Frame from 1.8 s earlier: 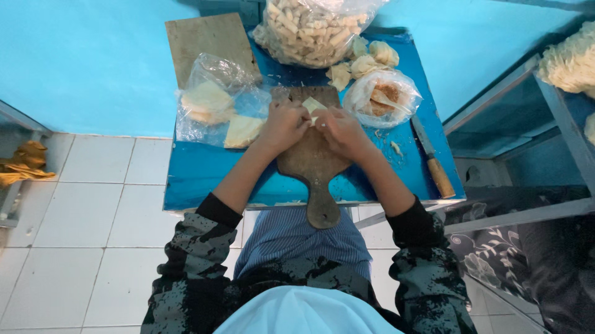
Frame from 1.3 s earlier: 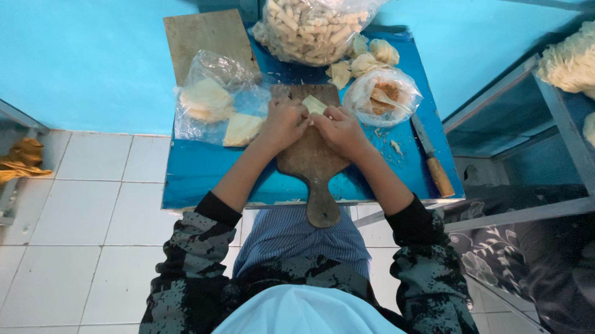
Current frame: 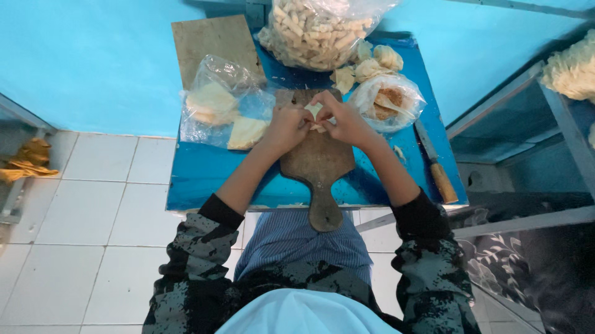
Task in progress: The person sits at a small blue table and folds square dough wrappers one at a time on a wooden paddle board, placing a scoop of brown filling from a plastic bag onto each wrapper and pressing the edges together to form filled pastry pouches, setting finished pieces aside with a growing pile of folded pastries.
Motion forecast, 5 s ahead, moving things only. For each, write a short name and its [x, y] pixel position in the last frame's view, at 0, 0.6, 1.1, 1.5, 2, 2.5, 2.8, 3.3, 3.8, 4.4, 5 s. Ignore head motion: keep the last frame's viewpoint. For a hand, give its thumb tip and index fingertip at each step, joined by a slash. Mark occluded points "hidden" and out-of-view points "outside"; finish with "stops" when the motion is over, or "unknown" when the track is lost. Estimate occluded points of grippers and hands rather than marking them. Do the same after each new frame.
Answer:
pale dough wrapper: [314, 115] [313, 110] [312, 114] [313, 112] [313, 109] [314, 107] [312, 101] [316, 96] [317, 104] [326, 102] [373, 23]
left hand: [309, 126]/[311, 124] [306, 120]/[309, 121] [307, 121]/[306, 115] [306, 124]/[304, 122] [306, 122]/[307, 119] [307, 122]/[306, 119] [306, 121]/[308, 96] [311, 124]/[305, 89] [316, 114]/[313, 102] [303, 102]/[299, 103] [288, 94]/[286, 92]
right hand: [321, 126]/[316, 105] [320, 123]/[318, 94] [317, 124]/[313, 105] [317, 124]/[315, 106] [318, 121]/[315, 101] [318, 119]/[318, 103] [321, 120]/[314, 107] [323, 98]/[337, 72] [323, 109]/[330, 77] [330, 105]/[342, 76] [373, 30]/outside

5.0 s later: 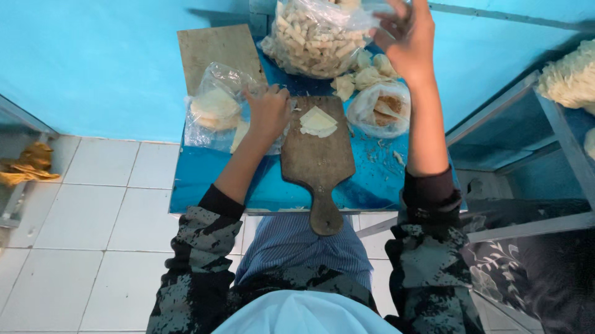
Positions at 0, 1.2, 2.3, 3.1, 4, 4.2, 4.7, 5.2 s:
small plastic spoon: [387, 110] [389, 103] [393, 111] [336, 122] [336, 120] [337, 119] [338, 119] [397, 111]
left hand: [289, 100]/[287, 98] [306, 126]/[302, 116] [311, 130]/[308, 119] [307, 128]/[308, 119] [309, 132]/[323, 123] [309, 131]/[325, 124] [307, 129]/[309, 116] [316, 123]/[318, 116]
right hand: [373, 39]/outside [389, 98]/[397, 82] [409, 104]/[426, 87] [349, 122]/[362, 106] [351, 120]/[363, 107] [352, 120]/[364, 105] [354, 119]/[373, 96] [419, 107]/[437, 94]

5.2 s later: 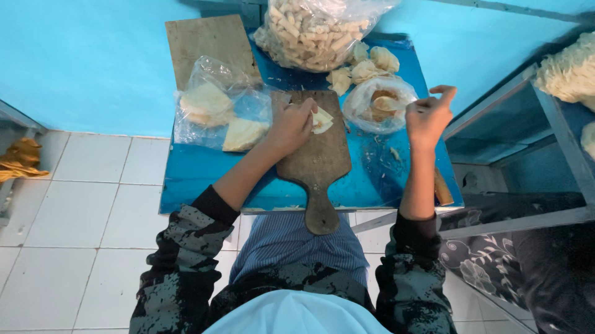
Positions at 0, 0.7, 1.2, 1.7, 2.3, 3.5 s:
left hand: [311, 118]/[314, 111] [311, 125]/[312, 121] [312, 124]/[315, 112] [314, 125]/[313, 125] [310, 121]/[311, 120] [303, 118]/[305, 117]
right hand: [416, 101]/[434, 88] [332, 124]/[334, 104] [320, 121]/[327, 97] [323, 129]/[320, 106] [321, 119]/[324, 98] [318, 112]/[326, 92]

